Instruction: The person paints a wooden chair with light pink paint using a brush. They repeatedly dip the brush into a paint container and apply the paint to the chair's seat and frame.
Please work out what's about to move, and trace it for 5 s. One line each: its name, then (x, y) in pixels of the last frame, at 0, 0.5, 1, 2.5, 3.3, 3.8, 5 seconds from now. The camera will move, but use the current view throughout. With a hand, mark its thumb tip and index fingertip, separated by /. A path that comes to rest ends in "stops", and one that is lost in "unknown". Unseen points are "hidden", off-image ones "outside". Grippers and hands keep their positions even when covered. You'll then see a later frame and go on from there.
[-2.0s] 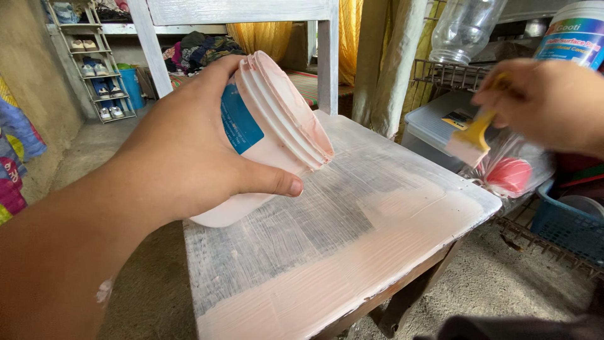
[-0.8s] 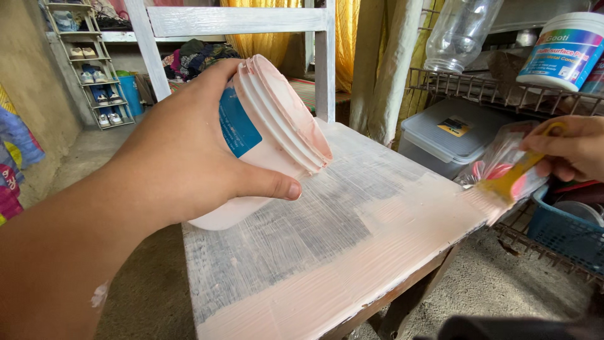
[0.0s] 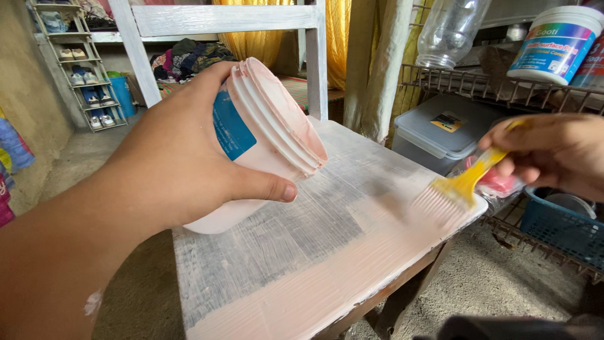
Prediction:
white paint tub with blue label: (250, 145) (241, 144) (237, 146) (225, 144) (228, 145) stops
yellow-handled paintbrush: (469, 178) (476, 170) (514, 167) (483, 145) (456, 203) (530, 167) (501, 218)
left hand: (289, 200)/(232, 67) (282, 197)/(225, 64) (278, 199)/(220, 67) (268, 197)/(202, 69) (269, 199)/(206, 66) (271, 197)/(207, 62) (274, 200)/(212, 63)
right hand: (506, 138)/(497, 148) (515, 133)/(505, 144) (548, 131)/(537, 141) (515, 99)/(506, 111) (505, 159)/(496, 169) (570, 139)/(558, 144) (565, 185)/(545, 189)

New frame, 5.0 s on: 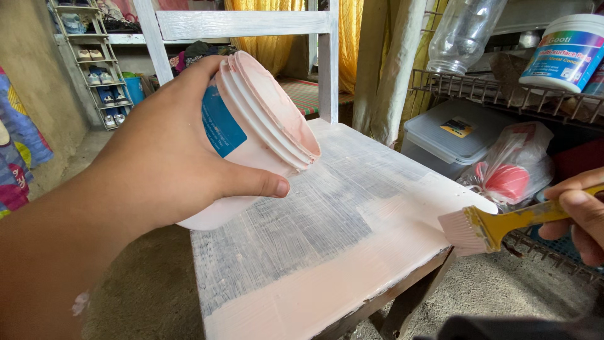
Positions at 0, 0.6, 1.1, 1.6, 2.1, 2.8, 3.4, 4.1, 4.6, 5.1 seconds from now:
white paint tub with blue label: (243, 141) (284, 162) (273, 155) (197, 155) (192, 169) (196, 168) (198, 162) (196, 157) stops
yellow-handled paintbrush: (508, 222) (523, 177) (475, 189) (282, 271) (454, 188) (466, 210) (282, 254) (495, 156) (528, 150) (469, 175)
left hand: (283, 196)/(227, 62) (319, 223)/(265, 72) (312, 216)/(260, 68) (238, 210)/(179, 77) (239, 224)/(174, 82) (236, 226)/(175, 83) (244, 215)/(180, 77) (242, 212)/(173, 72) (242, 213)/(180, 74) (243, 213)/(184, 76)
right hand: (574, 190)/(553, 194) (554, 135)/(543, 147) (505, 156)/(498, 165) (319, 215)/(317, 225) (481, 147)/(476, 156) (498, 173)/(492, 176) (320, 208)/(318, 217) (504, 133)/(498, 145) (528, 131)/(524, 141) (494, 142)/(488, 153)

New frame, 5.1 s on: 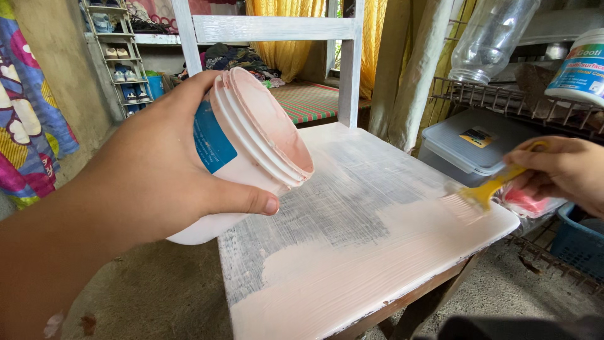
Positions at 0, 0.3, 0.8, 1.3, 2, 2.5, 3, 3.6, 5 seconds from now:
white paint tub with blue label: (233, 156) (235, 156) (232, 156) (238, 156) (276, 166) (259, 163) (179, 164) (173, 189) (128, 209)
yellow-handled paintbrush: (491, 187) (540, 155) (528, 169) (527, 172) (507, 163) (508, 170) (279, 250) (260, 134) (303, 234)
left hand: (271, 212)/(221, 76) (271, 212)/(215, 77) (268, 212)/(212, 78) (276, 212)/(223, 78) (312, 226)/(260, 84) (292, 225)/(244, 91) (217, 217)/(169, 89) (209, 260)/(159, 113) (165, 263)/(106, 124)
right hand: (520, 155)/(512, 166) (562, 133)/(554, 144) (567, 138)/(556, 149) (558, 143)/(551, 153) (539, 132)/(527, 143) (529, 132)/(523, 138) (320, 199)/(316, 214) (302, 80)/(296, 101) (335, 193)/(334, 204)

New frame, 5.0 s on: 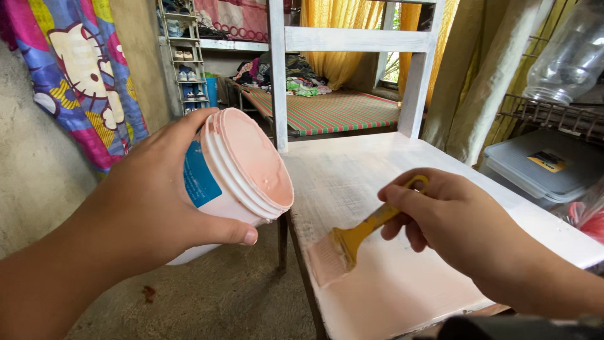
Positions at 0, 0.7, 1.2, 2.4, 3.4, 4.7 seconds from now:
white paint tub with blue label: (223, 186) (248, 184) (256, 180) (223, 161) (229, 167) (247, 167)
yellow-handled paintbrush: (361, 231) (438, 227) (431, 223) (363, 233) (362, 267) (374, 229)
left hand: (250, 237)/(210, 111) (274, 237)/(241, 110) (283, 232)/(248, 103) (256, 217)/(217, 90) (261, 220)/(215, 90) (276, 222)/(237, 94)
right hand: (398, 195)/(394, 206) (459, 191)/(457, 199) (454, 186)/(447, 199) (383, 188)/(381, 198) (402, 221)/(401, 231) (422, 192)/(416, 203)

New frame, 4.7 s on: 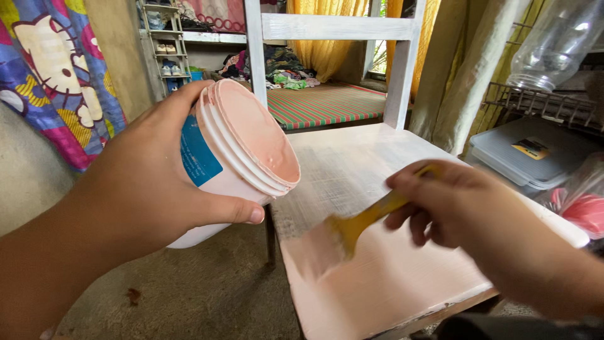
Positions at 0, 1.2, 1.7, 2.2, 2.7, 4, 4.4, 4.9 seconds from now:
white paint tub with blue label: (224, 163) (235, 158) (232, 159) (234, 158) (236, 156) (257, 149) (254, 145) (238, 148)
yellow-handled paintbrush: (360, 223) (460, 201) (547, 177) (481, 197) (517, 223) (585, 203) (410, 248) (470, 246)
left hand: (256, 220)/(210, 87) (267, 212)/(228, 82) (267, 213)/(229, 82) (267, 211)/(228, 81) (266, 210)/(228, 81) (287, 201)/(247, 74) (286, 199)/(252, 80) (268, 203)/(232, 83)
right hand: (407, 184)/(402, 195) (480, 185)/(473, 182) (554, 149)/(549, 153) (494, 184)/(485, 182) (522, 215)/(520, 218) (602, 164)/(596, 174) (478, 202)/(462, 212) (513, 209)/(509, 221)

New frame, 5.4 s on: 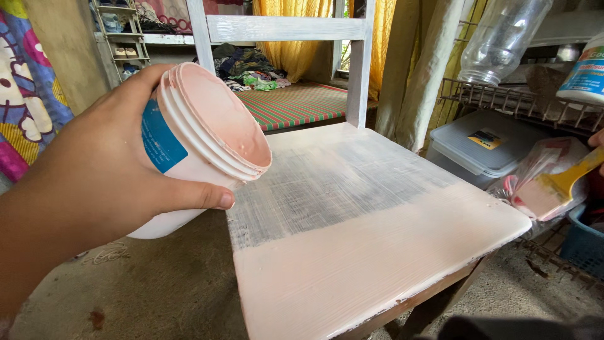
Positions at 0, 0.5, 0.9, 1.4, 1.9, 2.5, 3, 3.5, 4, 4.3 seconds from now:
white paint tub with blue label: (189, 151) (190, 153) (192, 159) (194, 153) (179, 158) (194, 158) (189, 159) (223, 143) (244, 138) (241, 137)
yellow-handled paintbrush: (568, 178) (355, 217) (501, 172) (370, 194) (409, 208) (300, 236) (501, 180) (455, 193) (566, 162) (522, 190)
left hand: (224, 205)/(180, 83) (229, 206)/(183, 86) (230, 212)/(179, 82) (232, 207)/(185, 83) (220, 211)/(171, 87) (230, 211)/(183, 82) (223, 211)/(175, 87) (261, 195)/(210, 74) (276, 190)/(226, 58) (273, 190)/(223, 62)
right hand: (567, 143)/(563, 153) (382, 178)/(377, 190) (527, 145)/(523, 149) (418, 153)/(408, 165) (440, 170)/(433, 179) (333, 192)/(327, 208) (524, 150)/(516, 154) (494, 162)/(484, 174) outside/(598, 141) (557, 152)/(547, 159)

